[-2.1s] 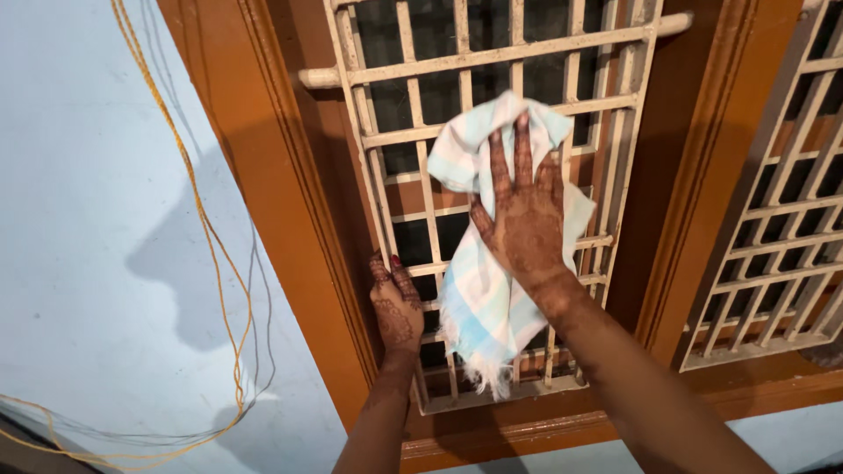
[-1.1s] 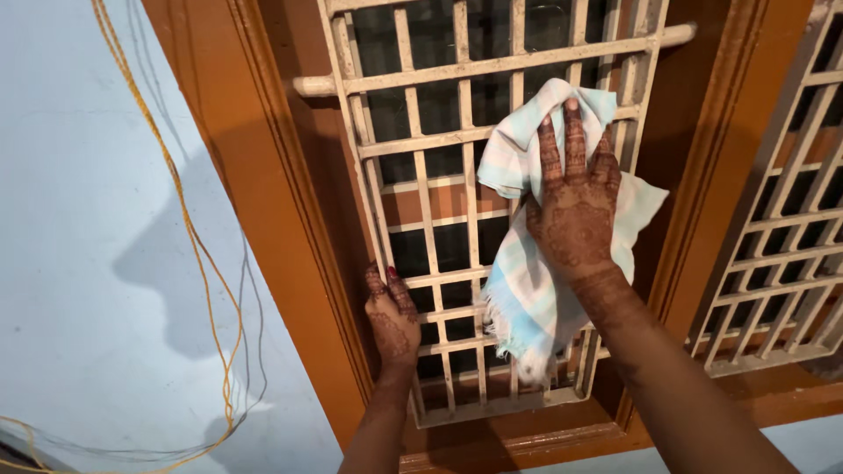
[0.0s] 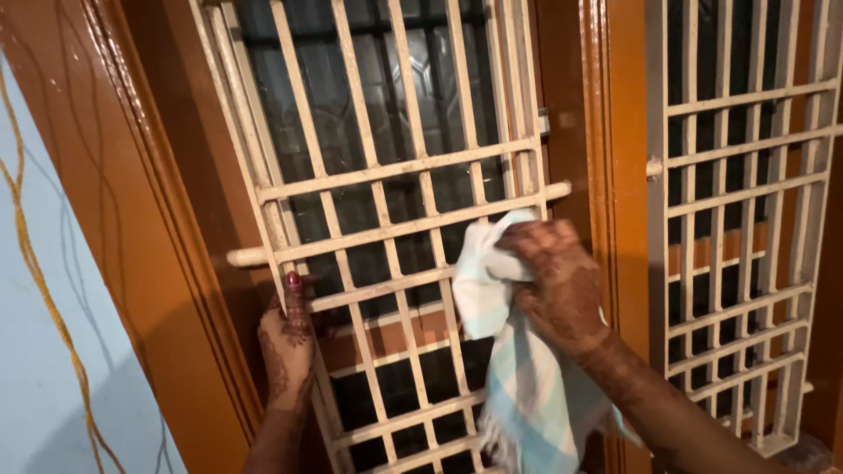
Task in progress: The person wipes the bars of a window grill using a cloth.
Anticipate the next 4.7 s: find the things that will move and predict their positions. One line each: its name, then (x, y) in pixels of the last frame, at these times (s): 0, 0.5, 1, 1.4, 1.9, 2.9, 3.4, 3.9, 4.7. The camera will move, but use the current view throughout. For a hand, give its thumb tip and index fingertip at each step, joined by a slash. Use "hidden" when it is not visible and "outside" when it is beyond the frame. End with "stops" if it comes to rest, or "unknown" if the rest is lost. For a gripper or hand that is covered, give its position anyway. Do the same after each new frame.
pastel checked cloth with fringe: (524, 340) (527, 304) (537, 342) (547, 342) (504, 327) (489, 350) (480, 351) (470, 346) (459, 351)
left hand: (294, 296)/(307, 287) (297, 284)/(316, 288) (294, 274)/(312, 288) (298, 274)/(310, 284) (299, 282)/(314, 284) (296, 276)/(310, 294) (293, 275)/(308, 289) (295, 276)/(309, 289) (305, 277)/(314, 289)
right hand: (523, 279)/(500, 248) (510, 250)/(520, 182) (526, 247)/(512, 219) (531, 242)/(516, 223) (493, 255)/(508, 220) (472, 296)/(469, 239) (454, 268)/(454, 239) (467, 271)/(457, 238) (438, 305)/(428, 242)

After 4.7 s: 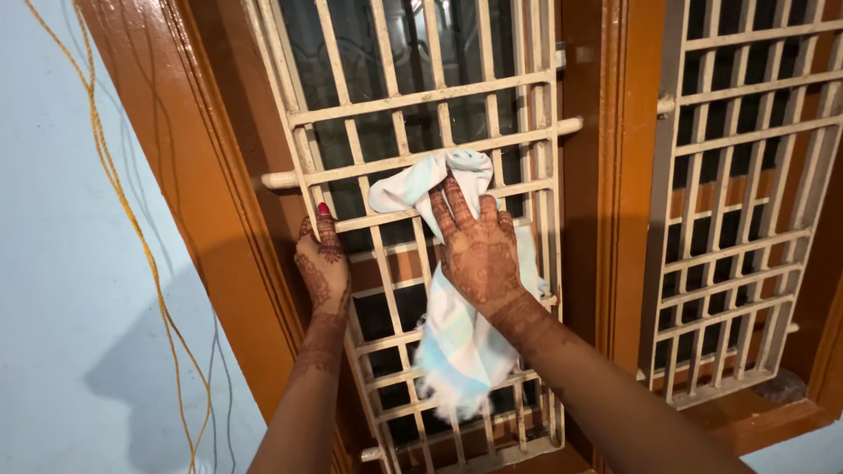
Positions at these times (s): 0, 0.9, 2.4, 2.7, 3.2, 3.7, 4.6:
pastel checked cloth with fringe: (461, 283) (455, 299) (400, 301) (380, 274) (357, 317) (348, 262) (388, 310)
left hand: (323, 215)/(331, 228) (319, 209)/(327, 217) (311, 216)/(323, 220) (307, 219)/(325, 218) (297, 222)/(320, 211) (302, 222)/(323, 217) (292, 236)/(311, 220)
right hand: (444, 243)/(437, 184) (424, 209)/(429, 183) (382, 203)/(380, 168) (368, 209)/(338, 178) (327, 237)/(306, 189) (322, 200)/(299, 149) (365, 253)/(312, 206)

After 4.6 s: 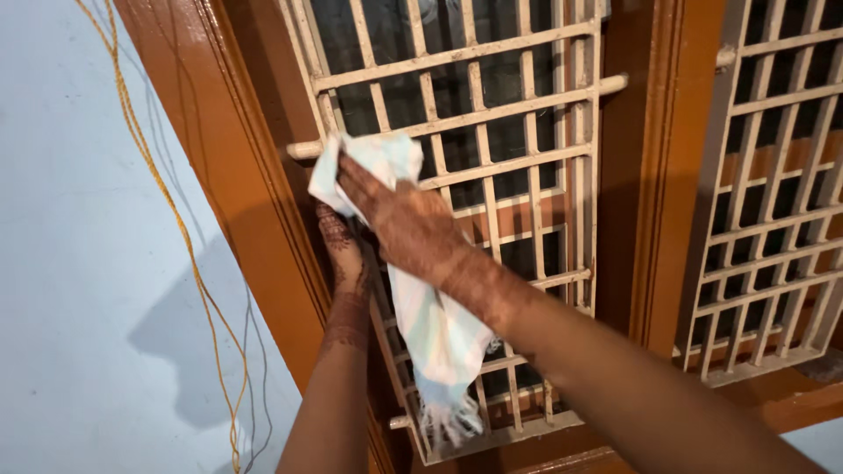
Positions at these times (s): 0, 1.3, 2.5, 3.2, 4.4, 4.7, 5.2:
pastel checked cloth with fringe: (421, 283) (390, 316) (444, 453) (391, 360) (464, 366) (435, 292) (432, 303)
left hand: (321, 207)/(339, 191) (286, 227)/(319, 216) (339, 225)/(328, 247) (324, 147)/(350, 154) (330, 154)/(355, 170) (332, 142)/(352, 176) (322, 147)/(354, 160)
right hand: (397, 224)/(344, 175) (320, 232)/(324, 221) (386, 381)/(386, 377) (385, 296)/(393, 258) (415, 300)/(389, 276) (391, 220)/(377, 186) (381, 220)/(365, 186)

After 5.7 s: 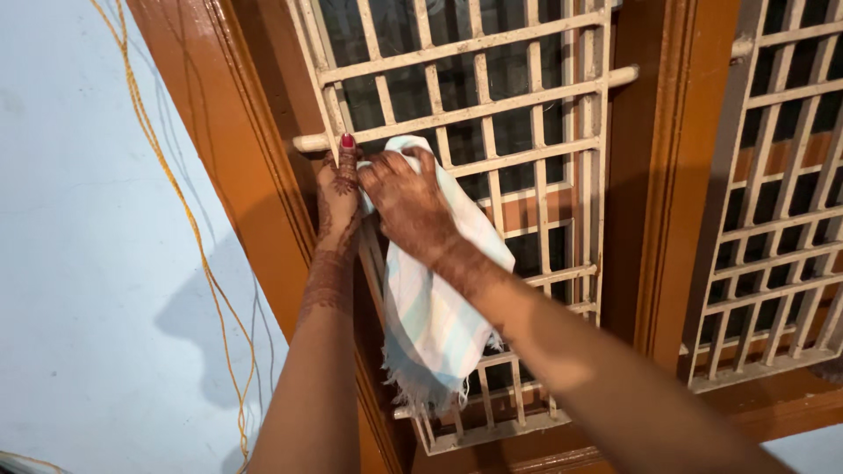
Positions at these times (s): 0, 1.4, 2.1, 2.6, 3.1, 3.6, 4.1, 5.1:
pastel checked cloth with fringe: (435, 279) (403, 325) (447, 335) (470, 281) (487, 269) (483, 241) (484, 258) (502, 249)
left hand: (345, 139)/(361, 151) (359, 145)/(373, 161) (357, 137)/(371, 154) (362, 138)/(378, 158) (365, 135)/(373, 150) (361, 147)/(372, 147) (362, 139)/(374, 148) (361, 156)/(372, 156)
right hand: (386, 205)/(363, 172) (387, 207)/(381, 187) (441, 258)/(417, 222) (432, 176)/(426, 159) (458, 203)/(431, 166) (479, 159)/(461, 120) (458, 189)/(437, 153) (500, 179)/(513, 124)

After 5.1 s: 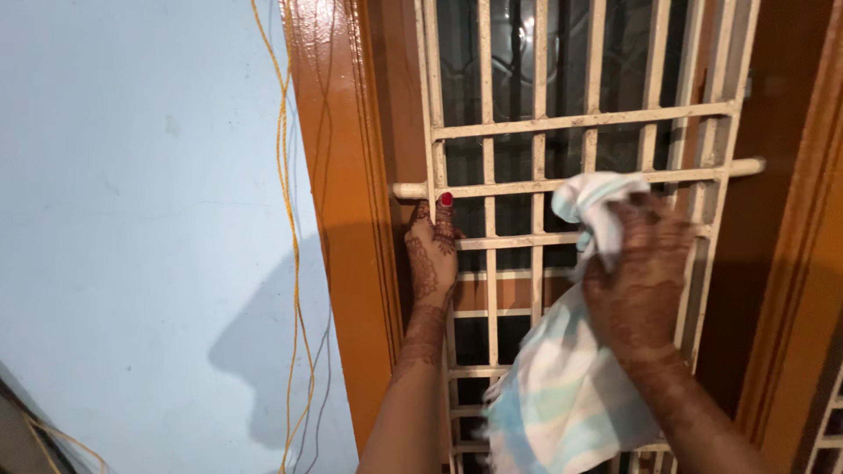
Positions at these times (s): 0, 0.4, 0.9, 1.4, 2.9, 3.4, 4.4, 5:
pastel checked cloth with fringe: (580, 336) (580, 341) (586, 344) (588, 324) (631, 333) (649, 350) (677, 336) (674, 347)
left hand: (440, 217)/(449, 219) (442, 213)/(452, 213) (446, 201)/(453, 214) (439, 199)/(449, 210) (436, 210)/(446, 212) stops
right hand: (583, 260)/(604, 205) (555, 274)/(565, 212) (561, 251)/(554, 215) (551, 248)/(556, 214) (615, 264)/(602, 201) (601, 231)/(606, 219) (655, 263)/(668, 213) (647, 244)/(666, 224)

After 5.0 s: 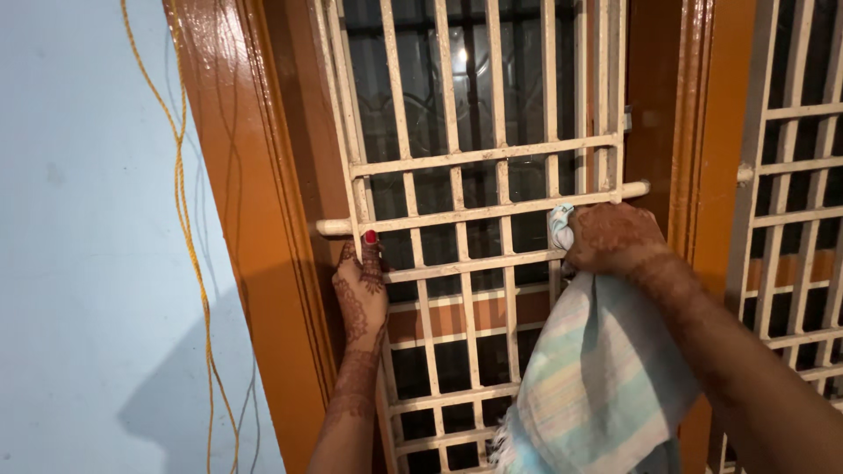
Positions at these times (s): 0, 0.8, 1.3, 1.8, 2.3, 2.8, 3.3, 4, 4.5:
pastel checked cloth with fringe: (599, 355) (619, 305) (592, 350) (595, 260) (585, 299) (609, 326) (587, 341) (623, 274) (661, 311)
right hand: (567, 260)/(583, 240) (644, 234)/(663, 200) (582, 296)/(612, 252) (621, 179)/(662, 151) (577, 247)/(620, 206) (604, 216)/(614, 211) (583, 209)/(600, 193) (627, 162)/(656, 119) (617, 210)/(636, 147)

